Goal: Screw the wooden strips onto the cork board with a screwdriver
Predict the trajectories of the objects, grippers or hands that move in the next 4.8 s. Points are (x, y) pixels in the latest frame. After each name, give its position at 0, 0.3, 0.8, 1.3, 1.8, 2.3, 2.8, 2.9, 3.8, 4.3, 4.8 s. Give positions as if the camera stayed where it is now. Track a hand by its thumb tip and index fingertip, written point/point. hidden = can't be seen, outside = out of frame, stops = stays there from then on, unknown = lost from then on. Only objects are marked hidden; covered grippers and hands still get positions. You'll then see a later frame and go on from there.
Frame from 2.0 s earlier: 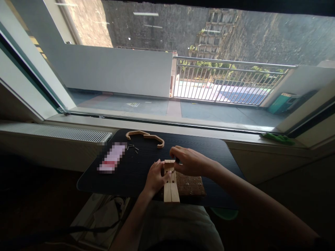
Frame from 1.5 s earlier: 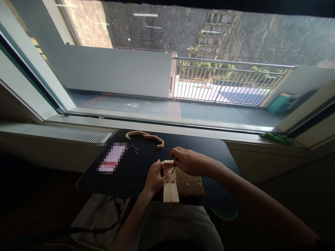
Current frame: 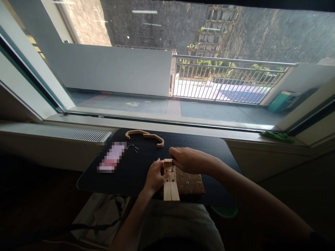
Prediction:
right hand: (172, 161)/(173, 161) (170, 160)/(173, 160) (168, 161)/(173, 161) (169, 161)/(173, 161) (171, 164)/(173, 162) (172, 163)/(173, 163) (171, 163)/(173, 161) (172, 162)/(174, 161) (171, 161)/(174, 160) (170, 162)/(177, 162) (180, 164)/(180, 164)

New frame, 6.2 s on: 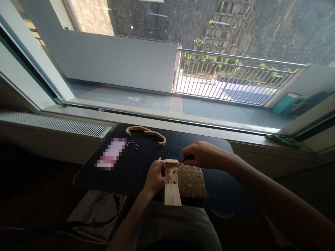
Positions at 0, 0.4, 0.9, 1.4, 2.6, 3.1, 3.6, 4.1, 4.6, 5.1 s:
black-handled screwdriver: (186, 159) (199, 162) (194, 165) (194, 165) (197, 163) (191, 178) (187, 186) (190, 184) (187, 182) (195, 172)
small metal screw: (175, 171) (176, 171) (176, 171) (173, 171) (172, 173) (174, 177) (173, 173) (173, 174) (178, 180) (170, 170)
left hand: (169, 172)/(168, 163) (172, 172)/(174, 175) (175, 172)/(177, 171) (172, 170)/(173, 172) (172, 172)/(172, 174) (172, 174)/(171, 176) (174, 174)/(172, 173) (174, 176)/(173, 174) (178, 180)/(177, 179) (169, 172)/(170, 172)
right hand: (187, 162)/(186, 163) (198, 161)/(197, 163) (195, 163)/(194, 167) (194, 164)/(193, 167) (197, 165)/(196, 162) (191, 180)/(190, 176) (188, 191)/(187, 186) (188, 188)/(188, 180) (181, 183)/(180, 181) (194, 176)/(194, 172)

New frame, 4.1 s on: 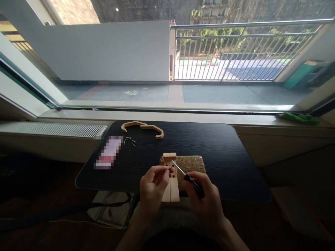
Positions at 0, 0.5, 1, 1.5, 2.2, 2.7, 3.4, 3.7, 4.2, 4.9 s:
black-handled screwdriver: (188, 178) (184, 177) (194, 164) (190, 166) (190, 169) (190, 169) (190, 170) (190, 169) (190, 168) (195, 167)
small metal screw: (170, 169) (175, 175) (167, 165) (171, 164) (167, 164) (170, 165) (173, 165) stops
left hand: (170, 171)/(169, 169) (175, 175)/(174, 174) (166, 167)/(167, 167) (168, 165)/(171, 166) (167, 164)/(169, 167) (169, 164)/(170, 171) (170, 164)/(173, 169) stops
right hand: (187, 183)/(185, 174) (178, 178)/(177, 176) (193, 169)/(193, 164) (191, 170)/(192, 166) (192, 173)/(190, 168) unknown

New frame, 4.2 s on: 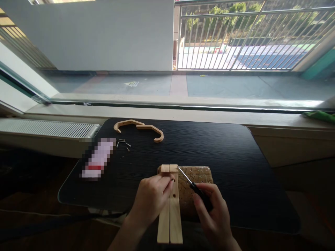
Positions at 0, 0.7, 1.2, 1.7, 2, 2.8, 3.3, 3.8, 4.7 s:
black-handled screwdriver: (195, 188) (203, 191) (189, 179) (183, 175) (182, 172) (173, 181) stops
left hand: (170, 180)/(172, 186) (170, 180)/(175, 184) (170, 181)/(177, 180) (172, 179)/(178, 182) (171, 180)/(177, 182) (167, 182)/(172, 187) (166, 183)/(170, 189) (172, 181)/(172, 187) (171, 179)/(172, 187)
right hand: (196, 194)/(195, 187) (206, 192)/(206, 190) (189, 173)/(192, 179) (181, 170)/(184, 175) (178, 167)/(181, 172) (175, 183)/(167, 187) (173, 179)/(162, 181) (178, 172)/(170, 183) (170, 180)/(162, 178)

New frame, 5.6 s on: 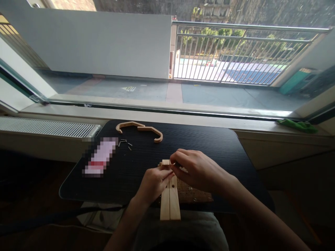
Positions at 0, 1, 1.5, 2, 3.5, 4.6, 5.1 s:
left hand: (171, 172)/(174, 177) (173, 176)/(167, 158) (173, 175)/(169, 160) (173, 176)/(170, 159) stops
right hand: (174, 167)/(172, 167) (176, 169)/(177, 172) (173, 166)/(177, 167) (172, 166)/(176, 164) (170, 163)/(178, 164) (177, 168)/(176, 170) (168, 164)/(177, 165)

